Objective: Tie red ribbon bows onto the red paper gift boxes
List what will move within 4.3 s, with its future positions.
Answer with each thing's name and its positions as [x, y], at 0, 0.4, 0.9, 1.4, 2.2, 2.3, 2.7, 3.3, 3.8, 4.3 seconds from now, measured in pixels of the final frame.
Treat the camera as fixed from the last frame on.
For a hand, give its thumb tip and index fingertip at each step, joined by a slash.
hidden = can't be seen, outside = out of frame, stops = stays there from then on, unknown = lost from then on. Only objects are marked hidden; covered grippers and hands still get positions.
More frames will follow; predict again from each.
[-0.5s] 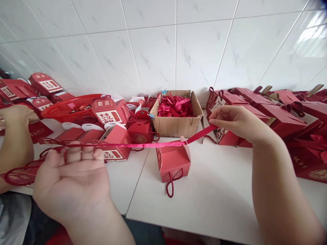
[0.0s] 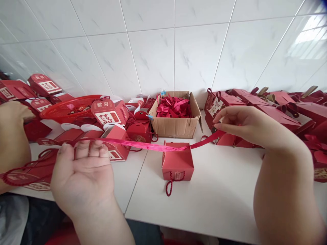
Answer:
red satin ribbon: [158, 148] [194, 166] [195, 161] [196, 166] [197, 169] [197, 170] [193, 166] [151, 150] [155, 151] [155, 149]
left hand: [71, 145]/[69, 150] [183, 162]/[183, 170] [166, 150]/[161, 146] [165, 150]/[161, 145] [165, 144]/[166, 149] [165, 144]/[165, 151] [161, 141]/[159, 152] [71, 147]/[83, 147] [97, 141]/[96, 148] [93, 142]/[91, 150]
right hand: [214, 126]/[215, 126] [190, 145]/[175, 151] [175, 139]/[181, 149] [171, 148]/[180, 156] [169, 148]/[175, 155] [169, 147]/[176, 155] [171, 142]/[174, 150] [195, 154]/[196, 153] [201, 145]/[200, 148] [200, 140]/[220, 140]

